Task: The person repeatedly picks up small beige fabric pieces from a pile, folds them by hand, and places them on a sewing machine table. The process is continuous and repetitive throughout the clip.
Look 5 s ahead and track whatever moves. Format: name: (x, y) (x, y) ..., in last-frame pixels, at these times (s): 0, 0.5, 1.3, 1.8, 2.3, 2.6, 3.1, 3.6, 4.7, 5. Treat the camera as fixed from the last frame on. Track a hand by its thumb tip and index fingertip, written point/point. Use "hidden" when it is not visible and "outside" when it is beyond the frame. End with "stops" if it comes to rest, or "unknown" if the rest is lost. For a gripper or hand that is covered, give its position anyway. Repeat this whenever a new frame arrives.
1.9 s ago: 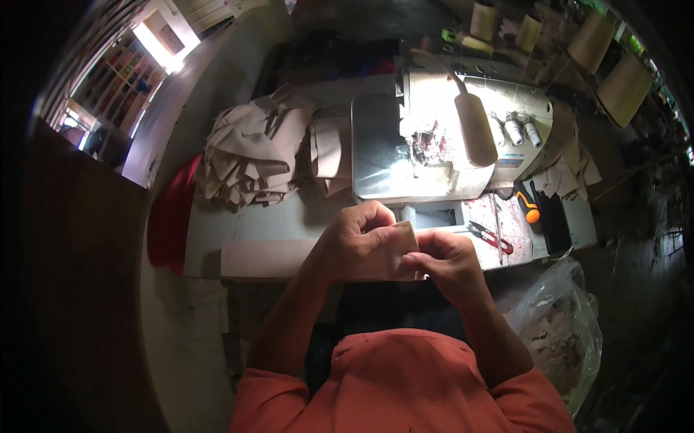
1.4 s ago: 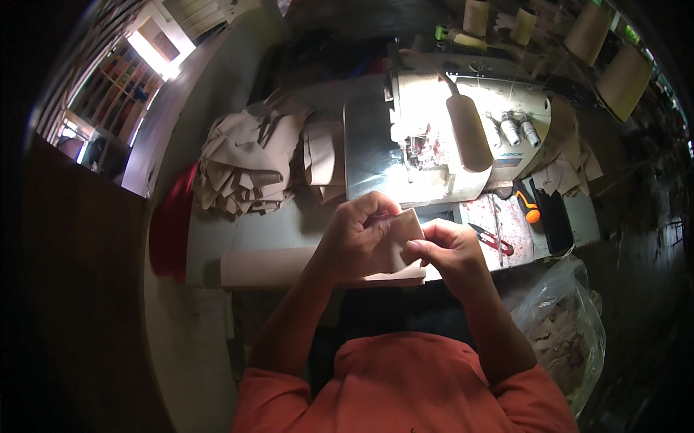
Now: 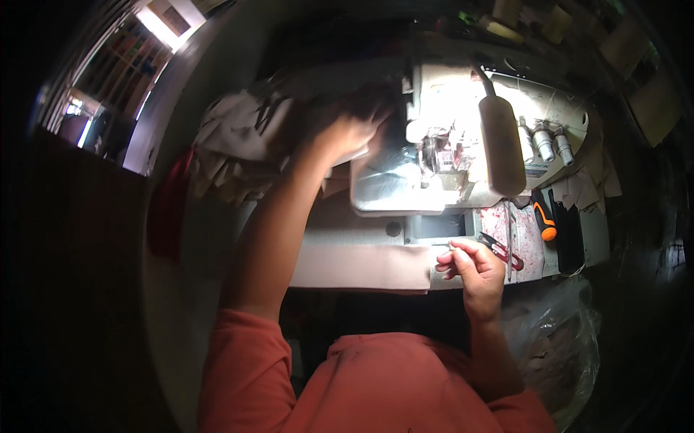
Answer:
beige fabric strip: (349, 149) (344, 136) (344, 136) (344, 136) (344, 136) (344, 136) (344, 136) (344, 136) hidden hidden
beige fabric strip: (342, 266) (320, 263) (318, 268) (342, 267) (386, 283) (389, 269) (407, 219) (397, 188) (333, 134) (333, 134)
beige fabric strip: hidden hidden hidden (289, 259) (289, 259) (289, 259) (289, 259) (289, 259) (321, 260) (319, 268)
left hand: (387, 123)/(400, 98) (419, 250)/(408, 246) (381, 310)/(378, 300) (316, 277)/(303, 248) (395, 267)/(400, 234) (393, 245)/(391, 243) (400, 202)/(407, 188) (392, 196)/(398, 175) (411, 255)/(413, 243) (281, 275)/(304, 249)
right hand: (459, 253)/(450, 244) (463, 273)/(457, 263) (408, 269)/(413, 260) (401, 255)/(387, 254) (406, 285)/(399, 272) (407, 284)/(402, 274) (423, 234)/(425, 216) (422, 218)/(414, 206) (431, 262)/(435, 252) (424, 273)/(425, 272)

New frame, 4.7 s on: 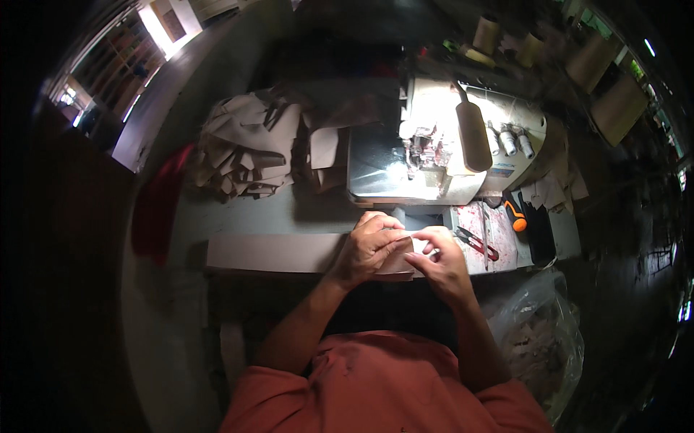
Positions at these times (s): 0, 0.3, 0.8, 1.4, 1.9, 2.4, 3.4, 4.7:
beige fabric strip: (312, 253) (314, 255) (374, 245) (380, 255) (392, 208) (387, 199) (335, 138) (335, 138)
beige fabric strip: hidden hidden (284, 253) (284, 253) (284, 253) (284, 253) (303, 253) (307, 253)
left hand: (400, 242)/(402, 231) (280, 257)/(301, 236) (397, 272)/(379, 217) (392, 223)/(390, 224) (392, 191)/(400, 185) (395, 176)/(397, 171) (392, 232)/(387, 219) (393, 239)/(393, 228)
right hand: (418, 249)/(420, 240) (415, 249)/(415, 248) (406, 230)/(392, 235) (405, 258)/(401, 253) (403, 221)/(410, 209) (407, 209)/(407, 201) (453, 247)/(445, 241) (415, 239)/(412, 245)

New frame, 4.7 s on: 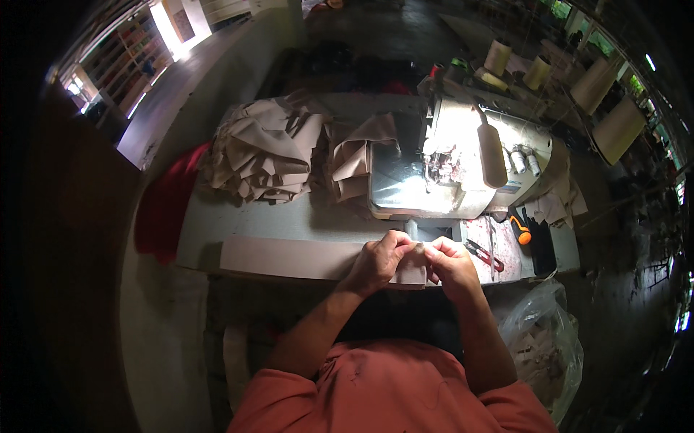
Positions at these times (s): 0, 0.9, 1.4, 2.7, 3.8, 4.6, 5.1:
beige fabric strip: (321, 260) (317, 260) (308, 249) (400, 225) (372, 153) (354, 148) (354, 148)
beige fabric strip: hidden hidden (311, 267) (311, 267) (311, 267) (332, 257) (312, 251)
left hand: (406, 247)/(406, 238) (398, 249)/(395, 246) (220, 234)/(227, 216) (411, 201)/(407, 194) (389, 140)/(391, 129) (413, 248)/(412, 245) (220, 234)/(230, 212)
right hand: (428, 248)/(424, 254) (406, 250)/(411, 240) (426, 239)/(416, 241) (417, 231)/(413, 227) (458, 250)/(452, 240) (428, 258)/(430, 252) (422, 238)/(416, 242)

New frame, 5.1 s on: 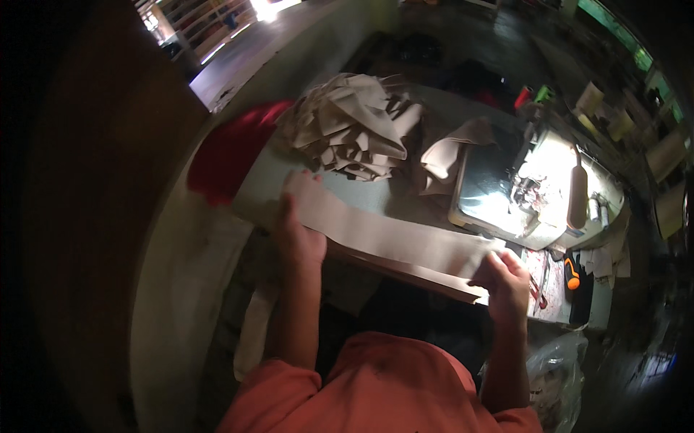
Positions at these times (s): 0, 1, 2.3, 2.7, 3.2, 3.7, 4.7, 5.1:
beige fabric strip: (388, 237) (477, 273) (484, 207) (426, 155) (434, 150) stops
beige fabric strip: (390, 267) (390, 267) (390, 267) (390, 267) (402, 249) (397, 248) (376, 243) (473, 266)
left hand: (293, 195)/(307, 176) (483, 251)/(479, 249) (482, 211)/(491, 201) (445, 122)/(447, 111) (477, 266)/(471, 257) (476, 260)/(478, 256) (296, 199)/(303, 178) (480, 287)/(472, 231)
right hand: (491, 254)/(484, 256) (483, 275)/(479, 274) (493, 238)/(490, 229) (516, 280)/(511, 271) (514, 292)/(508, 284) (489, 261)/(492, 249) (493, 250)/(484, 252) (480, 274)/(474, 266)

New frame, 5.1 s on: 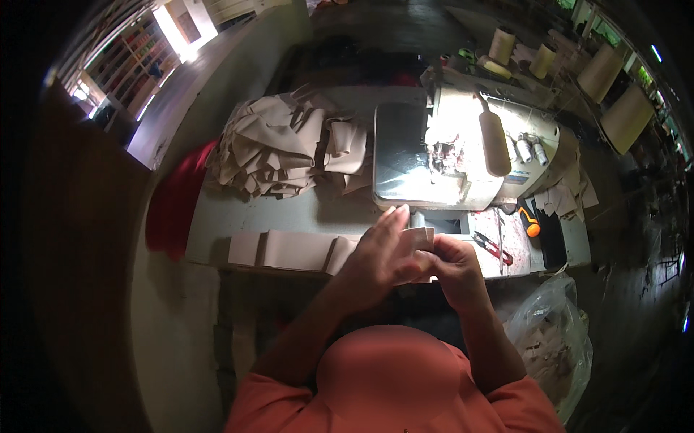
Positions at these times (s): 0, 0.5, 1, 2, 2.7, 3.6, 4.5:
beige fabric strip: (403, 249) (406, 243) (415, 206) (365, 135) stops
beige fabric strip: (314, 252) (314, 252) (314, 252) (339, 246) (316, 252) (392, 262) (418, 220)
left hand: (423, 267)/(401, 213) (412, 218)/(402, 220) (410, 190)/(416, 183) (414, 243)/(413, 232) (400, 294)/(414, 283) (407, 240)/(408, 217) (427, 196)/(415, 186)
right hand: (420, 254)/(412, 247) (425, 250)/(420, 248) (430, 222)/(430, 210) (430, 249)/(435, 238) (422, 239)/(421, 238) (417, 260)/(408, 251) (425, 229)/(423, 221)

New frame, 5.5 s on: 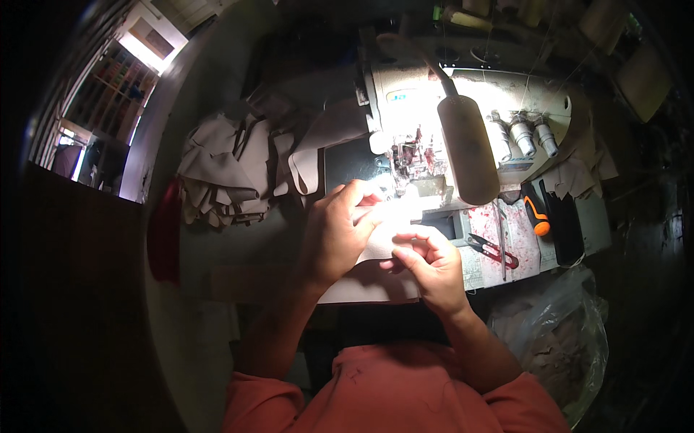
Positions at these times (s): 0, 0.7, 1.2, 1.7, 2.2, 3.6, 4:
beige fabric strip: (380, 233) (382, 234) (385, 211) (346, 151) (299, 162) stops
beige fabric strip: (342, 288) (342, 288) (342, 288) (342, 288) (306, 282) (350, 281) (374, 284)
left hand: (380, 211)/(373, 199) (380, 213)/(386, 205) (384, 192)/(388, 183) (369, 157)/(372, 138) (402, 265)/(392, 253) (396, 304)/(361, 256) (376, 268)/(376, 258)
right hand: (402, 250)/(396, 236) (401, 249)/(392, 236) (404, 229)/(398, 212) (444, 253)/(435, 241) (462, 274)/(454, 262) (390, 281)/(378, 279) (389, 293)/(383, 283)

